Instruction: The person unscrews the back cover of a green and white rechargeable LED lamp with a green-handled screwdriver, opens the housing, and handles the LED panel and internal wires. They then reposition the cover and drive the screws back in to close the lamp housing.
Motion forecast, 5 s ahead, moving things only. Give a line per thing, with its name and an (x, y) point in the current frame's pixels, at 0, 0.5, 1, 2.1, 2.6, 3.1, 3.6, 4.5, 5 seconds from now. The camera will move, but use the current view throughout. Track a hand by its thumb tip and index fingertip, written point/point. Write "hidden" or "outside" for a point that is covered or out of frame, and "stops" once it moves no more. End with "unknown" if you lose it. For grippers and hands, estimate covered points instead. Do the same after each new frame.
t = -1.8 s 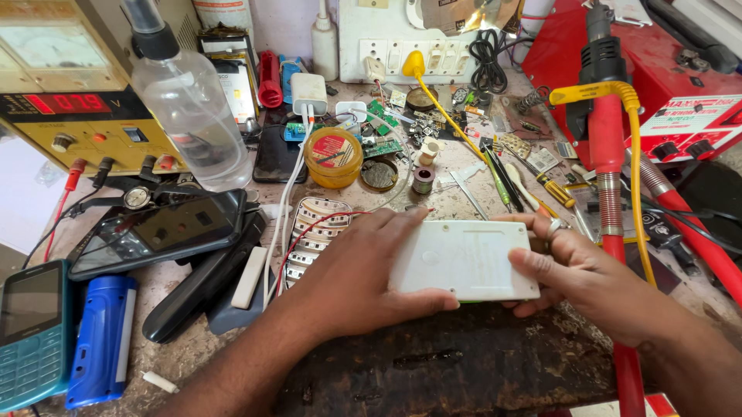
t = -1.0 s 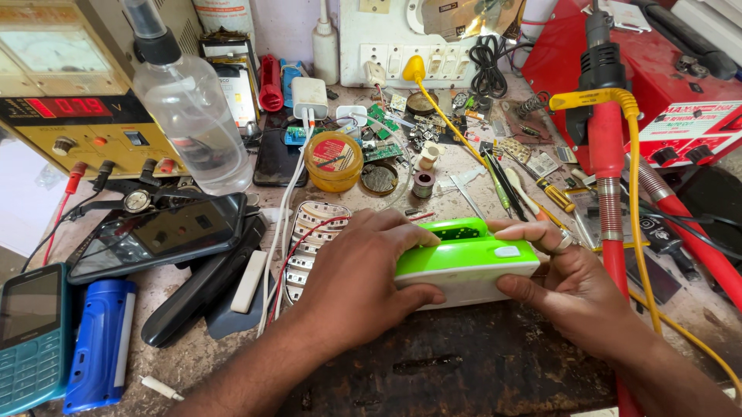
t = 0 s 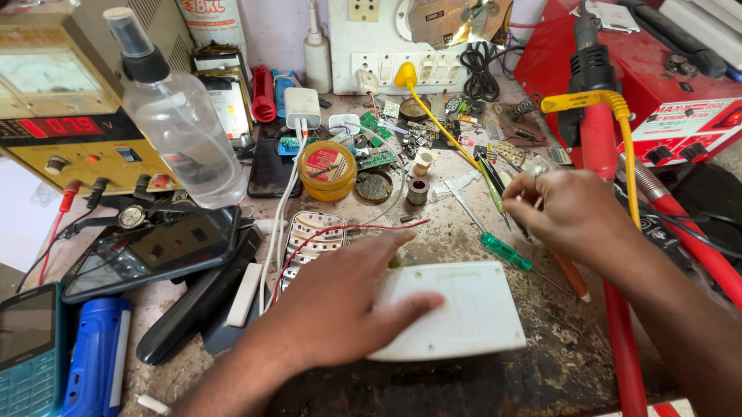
green and white LED lamp: (427, 312) (426, 302) (414, 289) (412, 289) (407, 288) (405, 293) (404, 300) (403, 295) (404, 291)
green-handled screwdriver: (516, 257) (506, 199) (509, 194) (540, 255) (521, 241) (508, 241) (502, 247) (536, 198) (514, 213)
left hand: (434, 303)/(405, 227) (438, 360)/(458, 260) (421, 344)/(444, 246) (451, 334)/(424, 225) (492, 328)/(436, 249) (500, 333)/(437, 252) (494, 339)/(440, 259) (494, 335)/(437, 254) (496, 330)/(435, 256)
right hand: (506, 207)/(514, 202) (492, 217)/(481, 188) (482, 221)/(478, 222) (478, 249)/(464, 238) (477, 250)/(468, 242) (477, 253)/(470, 242) (479, 256)/(473, 247) (566, 202)/(586, 175) (534, 223)/(585, 169)

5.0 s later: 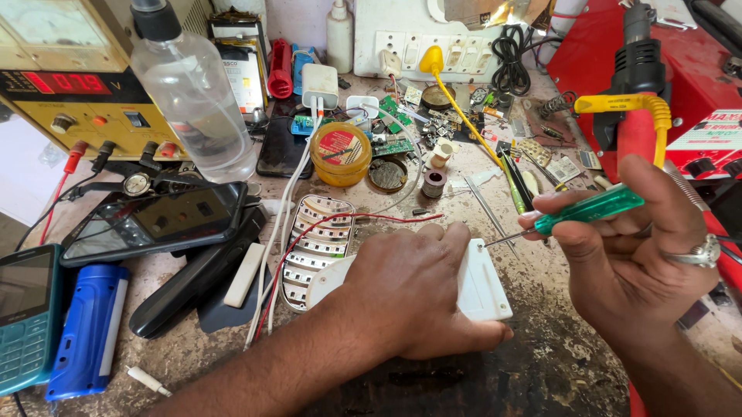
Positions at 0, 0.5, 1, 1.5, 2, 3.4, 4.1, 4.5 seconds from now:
green and white LED lamp: (410, 288) (410, 288) (410, 294) (410, 293) (412, 291) (412, 289) (395, 281) (399, 278)
green-handled screwdriver: (568, 215) (560, 213) (527, 185) (536, 191) (541, 190) (609, 147) (534, 219) (525, 249)
tiny metal screw: (480, 244) (479, 246) (484, 247) (484, 245) (485, 246) (462, 223) stops
left hand: (507, 341)/(447, 254) (504, 341)/(445, 255) (502, 349)/(444, 258) (506, 352)/(448, 257) (508, 352)/(449, 256) (510, 342)/(441, 253) (442, 320)/(407, 230) (447, 311)/(419, 233)
right hand: (562, 228)/(630, 173) (551, 226)/(611, 168) (535, 189)/(519, 127) (530, 203)/(528, 129) (527, 205)/(522, 128) (592, 174)/(632, 98) (523, 239)/(520, 231) (497, 263)/(490, 259)

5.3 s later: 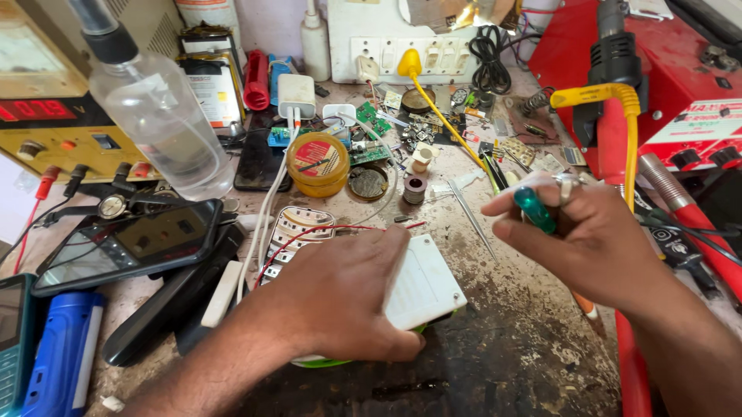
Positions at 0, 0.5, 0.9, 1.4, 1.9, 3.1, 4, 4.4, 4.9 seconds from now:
green and white LED lamp: (376, 299) (376, 298) (375, 301) (376, 302) (376, 301) (376, 301) (365, 313) stops
green-handled screwdriver: (537, 213) (507, 216) (489, 221) (491, 224) (549, 240) (515, 252) (538, 223) (547, 226) (565, 225)
tiny metal screw: hidden hidden hidden hidden (464, 297) (455, 293) (458, 285) (456, 280) (450, 271)
left hand: (410, 344)/(391, 225) (412, 345)/(393, 225) (413, 346)/(394, 224) (412, 349)/(392, 226) (408, 347)/(392, 236) (412, 345)/(396, 230) (469, 327)/(448, 271) (455, 303)/(444, 288) (458, 292)/(442, 275)
right hand: (505, 231)/(497, 212) (480, 227)/(475, 215) (491, 232)/(470, 220) (470, 236)/(475, 231) (552, 272)/(625, 175) (513, 281)/(553, 203) (534, 242)/(593, 167) (543, 241)/(612, 175) (553, 240)/(632, 189)

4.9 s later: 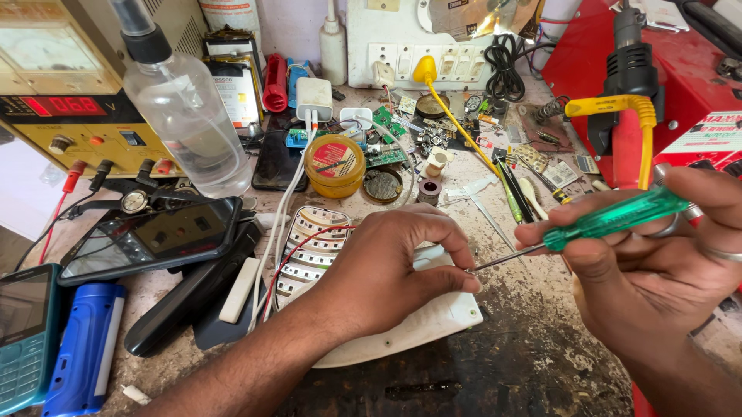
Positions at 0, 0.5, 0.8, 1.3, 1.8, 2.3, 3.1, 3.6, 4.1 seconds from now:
green and white LED lamp: (383, 307) (383, 307) (383, 308) (382, 307) (384, 309) (382, 309) (382, 311) (379, 305) (382, 325)
green-handled screwdriver: (586, 228) (575, 238) (561, 255) (530, 259) (531, 276) (520, 259) (513, 279) (520, 285) (515, 199)
tiny metal screw: (470, 271) (472, 273) (476, 305) (472, 297) (472, 298) (471, 305) (475, 311) (471, 300) (478, 313)
left hand: (478, 291)/(461, 275) (485, 305)/(473, 254) (461, 362)/(448, 235) (456, 353)/(452, 241) (458, 340)/(453, 232) (453, 339)/(445, 248) (460, 344)/(448, 233) (452, 338)/(444, 240) (482, 377)/(460, 215)
right hand: (573, 243)/(654, 194) (567, 259)/(638, 189) (559, 279)/(636, 191) (534, 284)/(573, 209) (555, 289)/(548, 212) (542, 276)/(510, 185) (539, 297)/(502, 219) (520, 311)/(530, 262) (517, 224)/(507, 205)

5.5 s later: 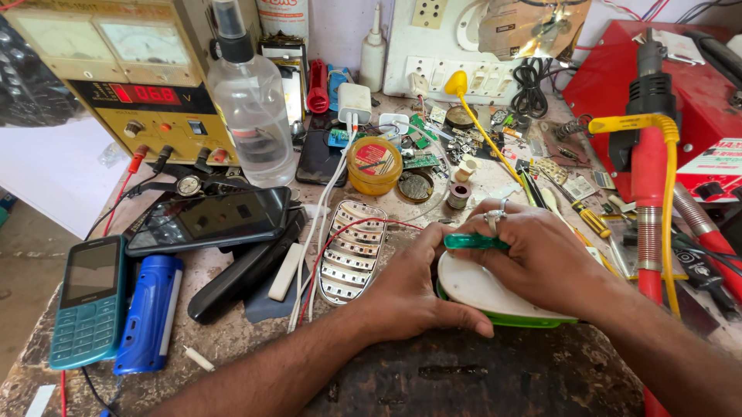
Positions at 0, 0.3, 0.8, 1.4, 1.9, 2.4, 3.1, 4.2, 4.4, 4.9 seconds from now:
green and white LED lamp: (524, 285) (522, 286) (540, 275) (531, 272) (529, 272) (527, 268) (541, 293) (547, 295) (549, 300) (556, 300)
green-handled screwdriver: (478, 242) (479, 248) (566, 144) (518, 198) (507, 203) (500, 202) (503, 215) (500, 241) (502, 235) (524, 198)
tiny metal screw: hidden hidden (468, 242) (471, 242) (469, 240) (462, 237) (470, 253) (475, 260) (477, 262) (481, 264)
left hand: (487, 333)/(467, 246) (488, 330)/(474, 246) (490, 312)/(480, 218) (490, 308)/(470, 242) (489, 308)/(471, 242) (488, 303)/(471, 231) (493, 335)/(491, 246) (500, 340)/(496, 254) (504, 342)/(492, 253) (401, 246)/(397, 231)
right hand: (469, 255)/(451, 242) (469, 261)/(449, 236) (565, 169)/(564, 131) (515, 219)/(551, 153) (507, 232)/(534, 172) (523, 215)/(521, 171) (520, 231)/(501, 169) (521, 246)/(491, 207) (512, 252)/(494, 199) (520, 224)/(522, 150)

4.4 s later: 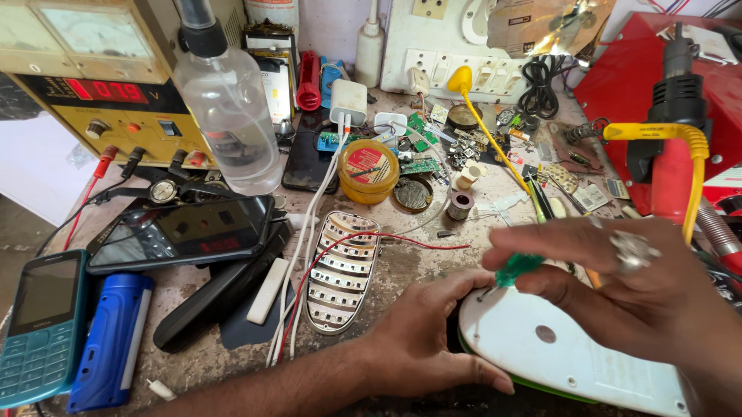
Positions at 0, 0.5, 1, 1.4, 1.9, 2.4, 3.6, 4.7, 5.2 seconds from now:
green-handled screwdriver: (511, 271) (538, 229) (541, 231) (541, 229) (600, 213) (583, 282) (517, 294) (553, 199) (595, 178)
tiny metal screw: hidden hidden hidden hidden (440, 232) (506, 294) hidden hidden hidden
left hand: (510, 393)/(497, 282) (394, 269)/(390, 251) (372, 250)/(373, 247) (382, 257)/(375, 250) (434, 235)/(430, 230) (482, 290)/(467, 247) (496, 367)/(493, 262) (464, 366)/(457, 348) (473, 292)/(465, 300)
right hand: (521, 289)/(504, 230) (533, 258)/(538, 172) (530, 259)/(530, 177) (529, 258)/(533, 173) (578, 246)/(566, 169) (530, 307)/(519, 292) (502, 319)/(477, 289) (544, 222)/(556, 173) (593, 202)/(649, 100)

